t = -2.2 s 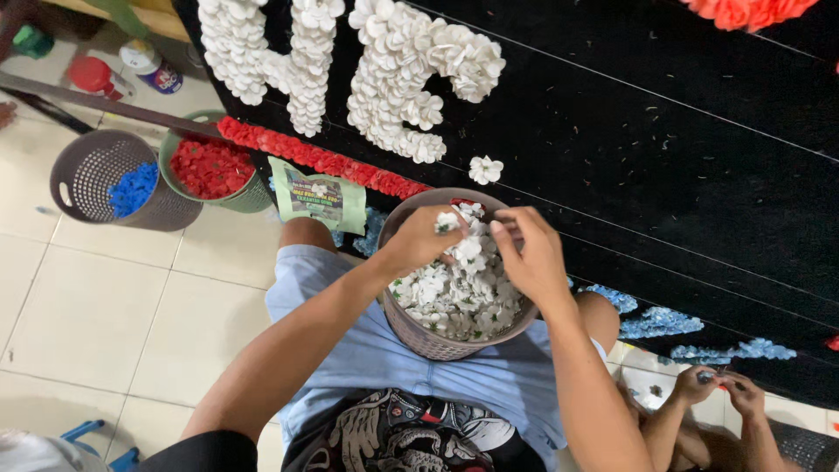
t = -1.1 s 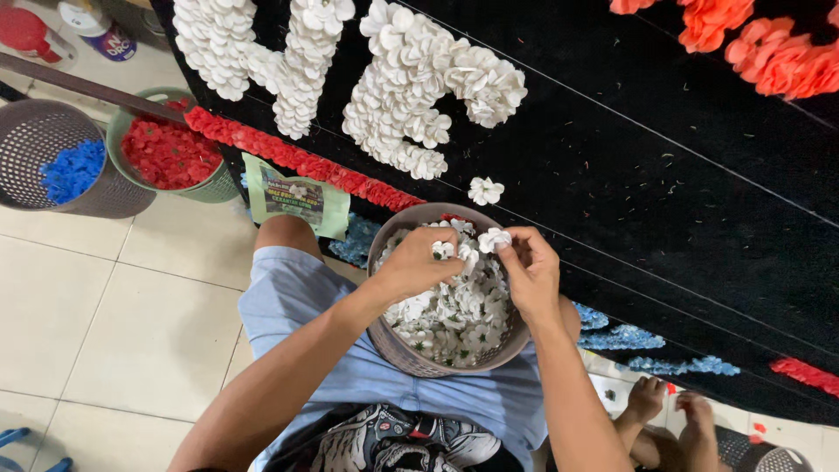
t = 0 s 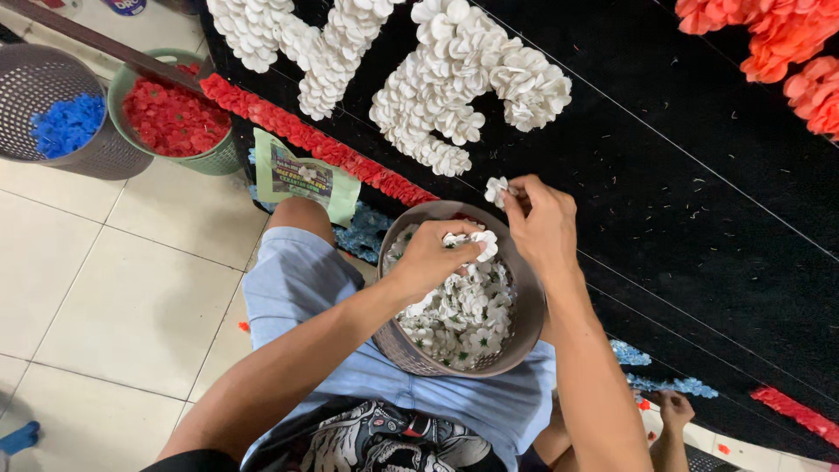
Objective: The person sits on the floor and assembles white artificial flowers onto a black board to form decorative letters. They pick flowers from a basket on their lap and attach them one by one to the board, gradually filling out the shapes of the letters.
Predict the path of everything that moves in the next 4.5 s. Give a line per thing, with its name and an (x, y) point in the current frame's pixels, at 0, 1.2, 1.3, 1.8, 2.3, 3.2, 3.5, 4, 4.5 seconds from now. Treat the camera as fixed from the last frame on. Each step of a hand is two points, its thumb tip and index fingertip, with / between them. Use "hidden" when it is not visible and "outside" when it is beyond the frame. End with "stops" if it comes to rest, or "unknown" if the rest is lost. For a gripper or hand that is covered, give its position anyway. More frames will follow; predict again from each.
white artificial flower: (484, 244) (484, 233) (484, 231) (518, 205) (505, 181) (504, 187) (504, 187) hidden hidden
white artificial flower: hidden hidden hidden hidden (488, 239) (522, 174) (524, 174) hidden hidden
white artificial flower: hidden hidden hidden hidden hidden (480, 237) (512, 211) (529, 166) (533, 169)
left hand: (481, 247)/(485, 239) (483, 239)/(475, 227) (484, 241)/(474, 226) (467, 237)/(476, 223) (482, 239)/(482, 226) (484, 243)/(474, 229) (491, 233)/(497, 229) (426, 334)/(433, 312) (469, 273)/(473, 264)
right hand: (504, 191)/(509, 189) (500, 193)/(520, 203) (501, 215)/(500, 229) (512, 208)/(519, 197) (508, 176)/(516, 186) (521, 174)/(537, 188) (520, 207)/(520, 207) (535, 167)/(539, 182) (485, 242)/(478, 255)

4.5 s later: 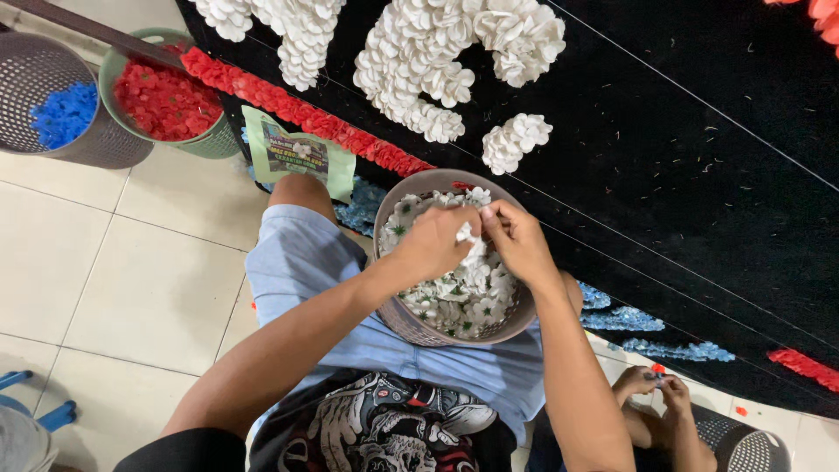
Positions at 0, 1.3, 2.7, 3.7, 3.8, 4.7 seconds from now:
white artificial flower: hidden (487, 204) (542, 124) hidden hidden hidden
white artificial flower: hidden hidden (489, 201) (567, 119) (570, 103) (566, 110)
left hand: (468, 243)/(473, 234) (479, 212)/(482, 180) (487, 209)/(487, 196) (459, 306)/(473, 268) (456, 316)/(468, 279) (470, 244)/(472, 239)
right hand: (484, 210)/(478, 224) (520, 157)/(531, 175) (548, 128)/(552, 124) (568, 118)/(571, 114) (569, 102)/(579, 118) (483, 213)/(473, 225)

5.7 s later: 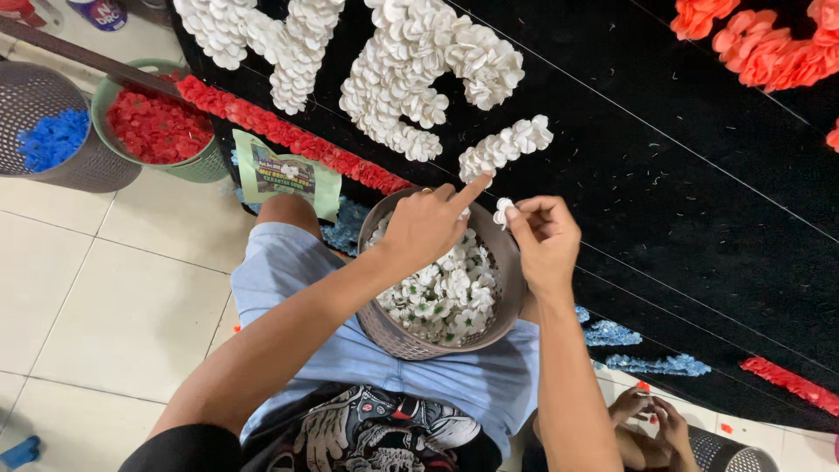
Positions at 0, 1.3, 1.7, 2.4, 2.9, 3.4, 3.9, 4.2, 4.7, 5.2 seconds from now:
white artificial flower: (503, 212) (519, 141) (526, 136) hidden hidden hidden hidden hidden hidden hidden
white artificial flower: hidden (478, 231) (480, 214) (546, 135) (531, 131) hidden hidden hidden hidden hidden
white artificial flower: hidden hidden hidden (475, 220) (490, 214) (532, 136) (545, 122) (545, 122) hidden hidden
white artificial flower: hidden hidden hidden hidden hidden (458, 234) (461, 218) (517, 189) (560, 126) (554, 104)
left hand: (457, 217)/(489, 178) (477, 236)/(477, 221) (478, 221)/(475, 207) (486, 227)/(482, 218) (487, 226)/(482, 216) (456, 247)/(481, 234) (460, 198)/(481, 208) (492, 204)/(499, 207) (430, 334)/(437, 315) (426, 324)/(431, 314)
right hand: (509, 211)/(519, 206) (523, 147)/(523, 141) (503, 175)/(511, 193) (540, 135)/(542, 130) (485, 222)/(488, 207) (535, 143)/(538, 139) (488, 198)/(497, 191) (521, 183)/(523, 173) (558, 125)/(562, 130) (558, 125)/(555, 116)

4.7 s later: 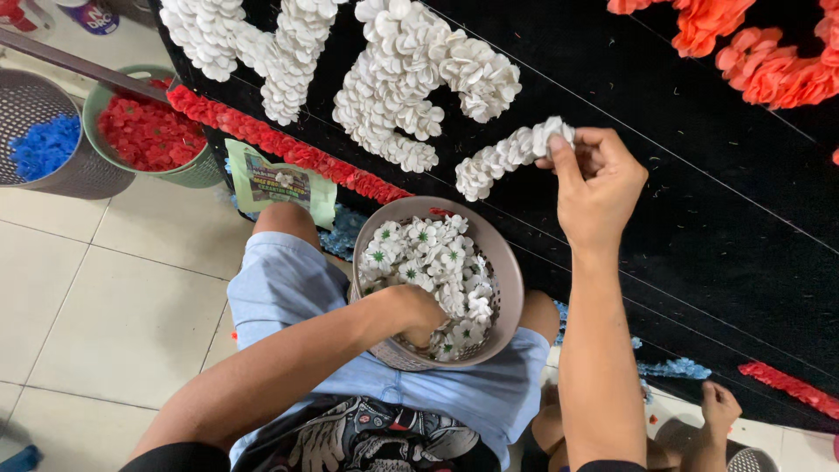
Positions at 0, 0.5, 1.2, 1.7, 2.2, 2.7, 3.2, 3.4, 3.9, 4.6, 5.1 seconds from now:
white artificial flower: (556, 134) (550, 111) (548, 128) (548, 128) (548, 128) (548, 128) hidden hidden hidden hidden hidden
white artificial flower: hidden hidden hidden hidden (449, 226) (481, 225) (549, 134) (545, 119) (543, 94) stops
white artificial flower: hidden hidden hidden hidden hidden (421, 209) (474, 220) (469, 217) (480, 219) (564, 126) (561, 118)
left hand: (426, 342)/(433, 321) (423, 331)/(428, 320) (417, 308)/(414, 312) (453, 239)/(456, 225) (445, 228)/(441, 215) (437, 208)/(435, 214) (475, 228)/(475, 189) (474, 227)/(470, 204) (484, 225)/(473, 209) (482, 220)/(492, 218) (445, 216)/(454, 209)
right hand: (554, 134)/(557, 140) (553, 135)/(551, 126) (458, 239)/(454, 237) (468, 230)/(460, 236) (462, 234)/(465, 222) (477, 230)/(488, 209) (551, 141)/(554, 132) (548, 116)/(554, 114) (544, 93)/(543, 120) (568, 123)/(571, 123) (493, 222)/(493, 220)

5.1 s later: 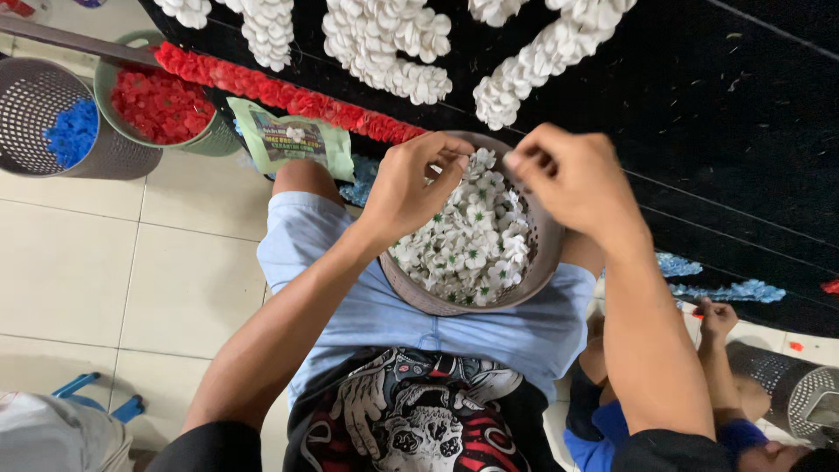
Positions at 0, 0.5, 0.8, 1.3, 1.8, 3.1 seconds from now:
white artificial flower: hidden (468, 229) (481, 203) (498, 186) (472, 179) (604, 35)
left hand: (463, 161)/(472, 152) (412, 248)/(413, 246) (418, 246)/(415, 250) (460, 201)/(461, 197) (473, 167)/(473, 175) (499, 193)/(498, 160)
right hand: (517, 161)/(518, 159) (465, 236)/(454, 225) (473, 214)/(473, 188) (478, 190)/(492, 178) (457, 210)/(462, 198) (602, 33)/(611, 29)

